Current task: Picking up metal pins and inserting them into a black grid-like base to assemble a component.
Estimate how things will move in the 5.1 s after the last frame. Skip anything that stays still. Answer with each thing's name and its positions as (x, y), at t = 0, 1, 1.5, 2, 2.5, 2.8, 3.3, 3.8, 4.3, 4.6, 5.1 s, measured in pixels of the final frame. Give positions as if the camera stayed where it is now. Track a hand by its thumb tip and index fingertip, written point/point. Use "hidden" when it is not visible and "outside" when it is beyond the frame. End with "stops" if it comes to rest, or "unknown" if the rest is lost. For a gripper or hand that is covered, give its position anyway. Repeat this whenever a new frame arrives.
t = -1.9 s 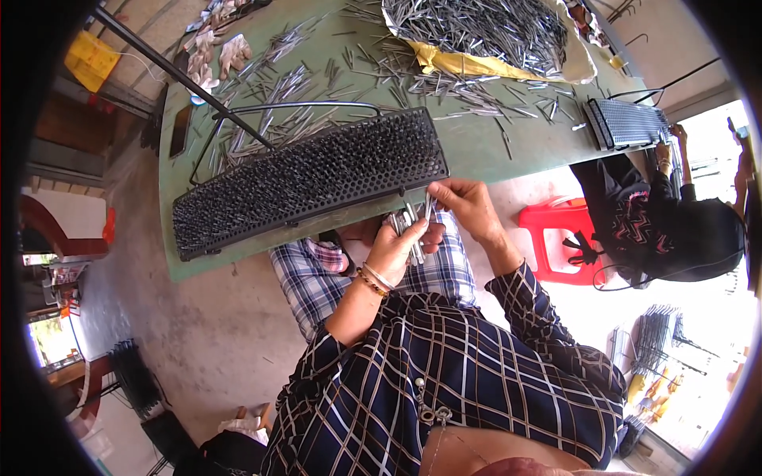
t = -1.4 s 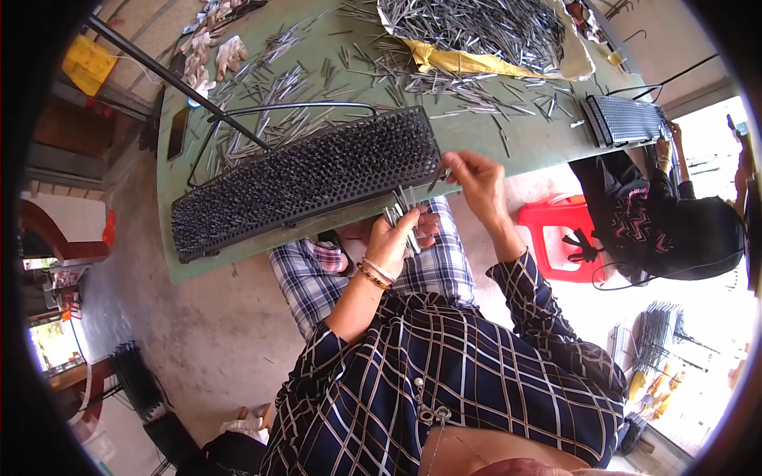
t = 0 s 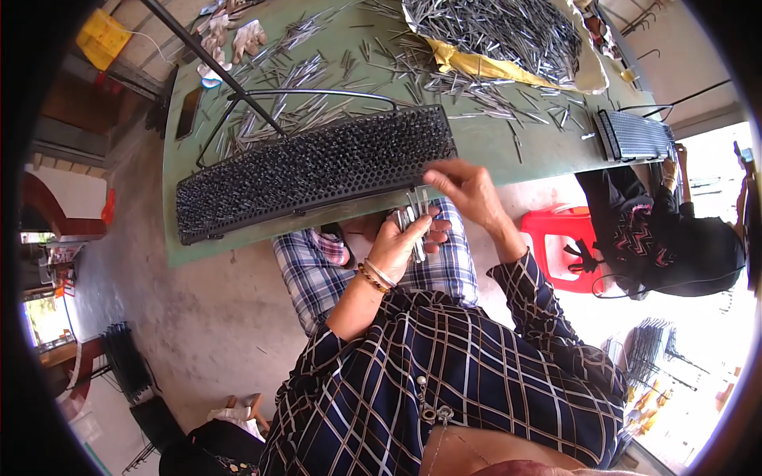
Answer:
bundle of metal pins: (412, 223) (363, 234) (369, 236) (370, 236) (375, 235) (377, 230) (366, 232) (373, 233) (381, 236) stops
few metal pins: hidden (378, 184) (383, 166) hidden hidden hidden hidden hidden hidden hidden hidden
left hand: (426, 217)/(434, 213) (378, 220)/(393, 217) (384, 225)/(397, 221) (386, 228)/(398, 223) (390, 229)/(402, 223) (394, 223)/(405, 221) (380, 213)/(395, 211) (388, 220)/(401, 216) (395, 231)/(408, 224) stops
right hand: (433, 177)/(435, 168) (377, 171)/(377, 165) (364, 163)/(363, 154) (365, 172)/(364, 162) (372, 173)/(368, 163) (382, 207)/(387, 210) (384, 188)/(386, 189) (380, 162)/(380, 155) (375, 170)/(374, 162) stops

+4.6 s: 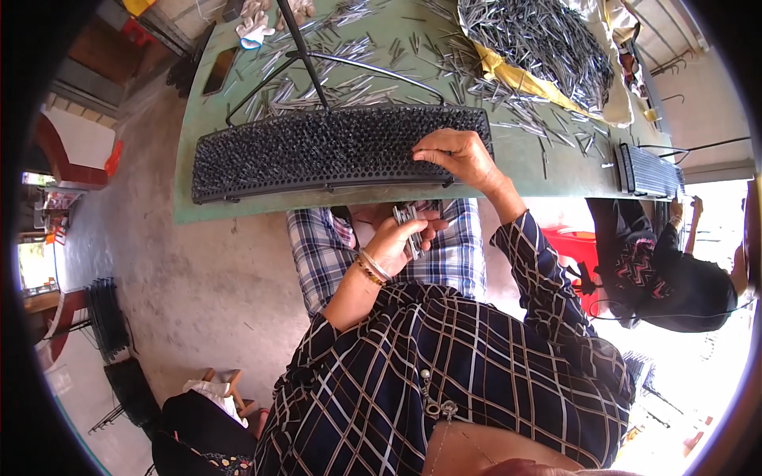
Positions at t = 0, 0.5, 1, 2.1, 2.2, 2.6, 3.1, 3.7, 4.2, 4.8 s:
bundle of metal pins: (407, 223) (410, 223) (414, 232) (403, 219) (402, 219) (382, 217) (382, 212) (385, 218) (389, 218) (391, 219)
left hand: (424, 221)/(437, 217) (425, 220)/(439, 219) (425, 221)/(440, 219) (420, 217)/(433, 217) (418, 216)/(431, 216) (395, 202)/(410, 202) (398, 207)/(403, 209) (403, 215)/(414, 215) (405, 219)/(417, 216) (407, 222)/(419, 218)
right hand: (421, 158)/(420, 151) (418, 160)/(416, 148) (417, 162)/(416, 153) (408, 195)/(410, 201) (408, 194)/(410, 200) (401, 168)/(404, 166) (401, 182)/(404, 182) (395, 153)/(399, 146) (396, 157)/(398, 150) (397, 159)/(401, 151)

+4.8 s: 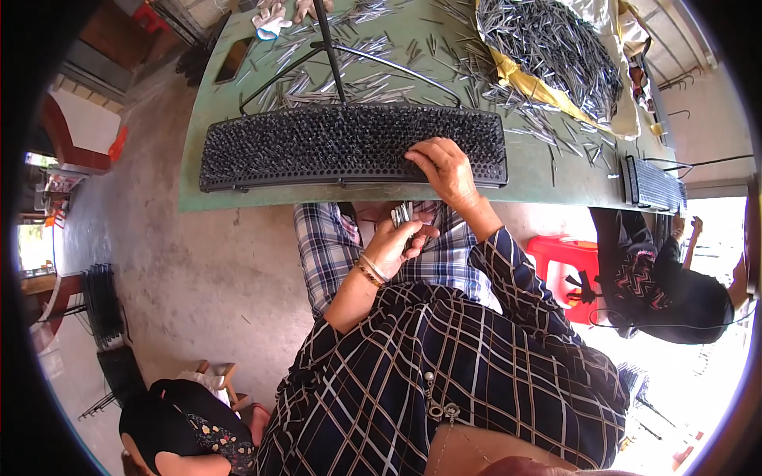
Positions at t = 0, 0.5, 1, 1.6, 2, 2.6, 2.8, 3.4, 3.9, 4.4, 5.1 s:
bundle of metal pins: (402, 218) (406, 220) (413, 220) (397, 219) (403, 219) (412, 273) (411, 271) (420, 222) (408, 275) (411, 221) (423, 217)
few metal pins: hidden hidden hidden (432, 166) (450, 165) hidden hidden hidden hidden hidden hidden
left hand: (418, 221)/(430, 218) (422, 223)/(434, 221) (430, 214)/(442, 217) (413, 204)/(422, 203) (418, 209)/(430, 211) (426, 282)/(433, 286) (424, 272)/(433, 276) (436, 220)/(448, 222) (419, 284)/(427, 286) (424, 217)/(435, 222) (434, 213)/(443, 215)
right hand: (413, 158)/(416, 150) (410, 165)/(412, 155) (426, 199)/(426, 204) (439, 155)/(436, 150) (431, 156)/(428, 147) (424, 166)/(424, 154) (425, 169)/(423, 157) (456, 166)/(452, 159) (441, 159)/(441, 148) (431, 187)/(432, 183) (461, 148)/(462, 142)

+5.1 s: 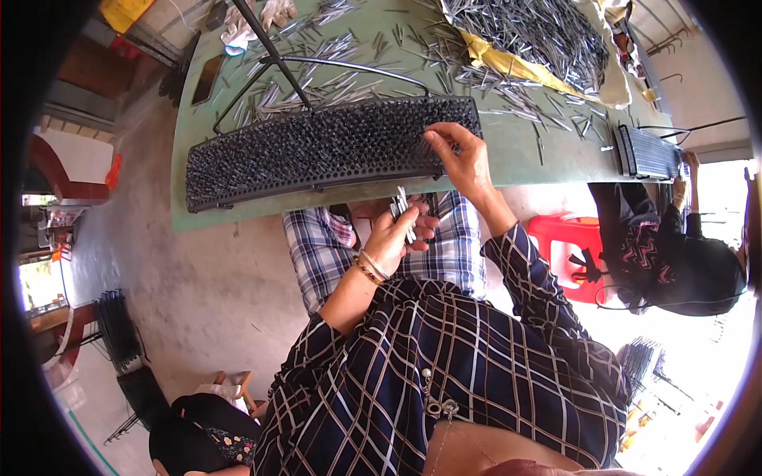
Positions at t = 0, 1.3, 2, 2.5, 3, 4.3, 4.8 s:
left hand: (413, 208)/(424, 208) (402, 196)/(414, 198) (407, 207)/(417, 207) (411, 211)/(419, 212) (413, 212)/(422, 215) stops
right hand: (431, 137)/(432, 131) (431, 155)/(431, 151) (425, 142)/(425, 134) (420, 149)/(421, 141) (425, 141)/(425, 132) (419, 151)/(424, 145) (421, 161)/(425, 152)

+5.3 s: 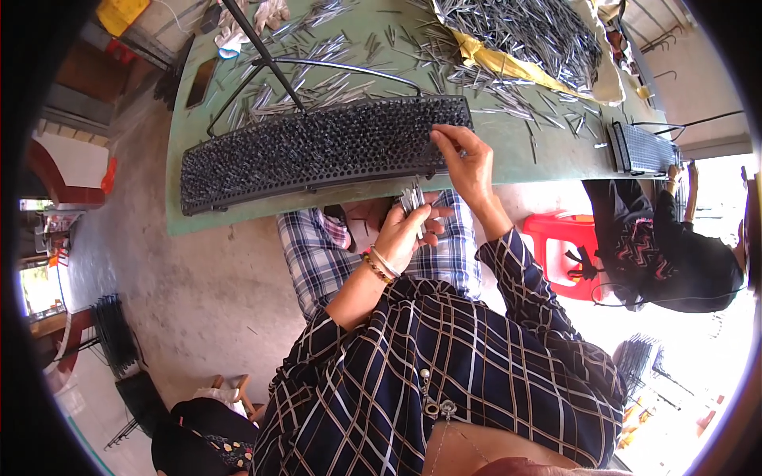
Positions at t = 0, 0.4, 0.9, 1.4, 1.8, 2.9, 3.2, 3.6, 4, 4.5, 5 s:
few metal pins: hidden hidden hidden hidden hidden (439, 167) (466, 152) hidden hidden hidden hidden
right hand: (437, 138)/(438, 130) (429, 148)/(429, 139) (420, 179)/(419, 182) (435, 140)/(437, 130) (427, 150)/(431, 144) (444, 156)/(445, 155) (446, 140)/(448, 133) (441, 147)/(443, 139) (441, 147)/(442, 138) (440, 150)/(440, 141) (435, 173)/(436, 169)

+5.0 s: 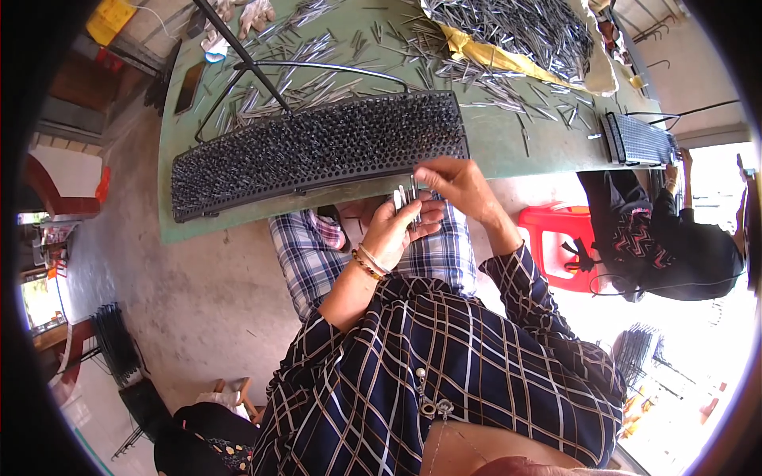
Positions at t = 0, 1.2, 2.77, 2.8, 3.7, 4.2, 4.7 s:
bundle of metal pins: (406, 201) (410, 205) (416, 204) (416, 203) (414, 203) (417, 204) (421, 204)
left hand: (417, 202)/(428, 196) (425, 201)/(434, 201) (433, 205)/(444, 199) (432, 204)/(443, 199) (428, 204)/(442, 203) (432, 207)/(446, 206) (435, 207)/(451, 207)
right hand: (423, 171)/(424, 166) (446, 141)/(443, 132) (431, 192)/(428, 194) (431, 192)/(428, 194) (464, 137)/(460, 128) (458, 147)/(455, 135) (447, 170)/(445, 160)

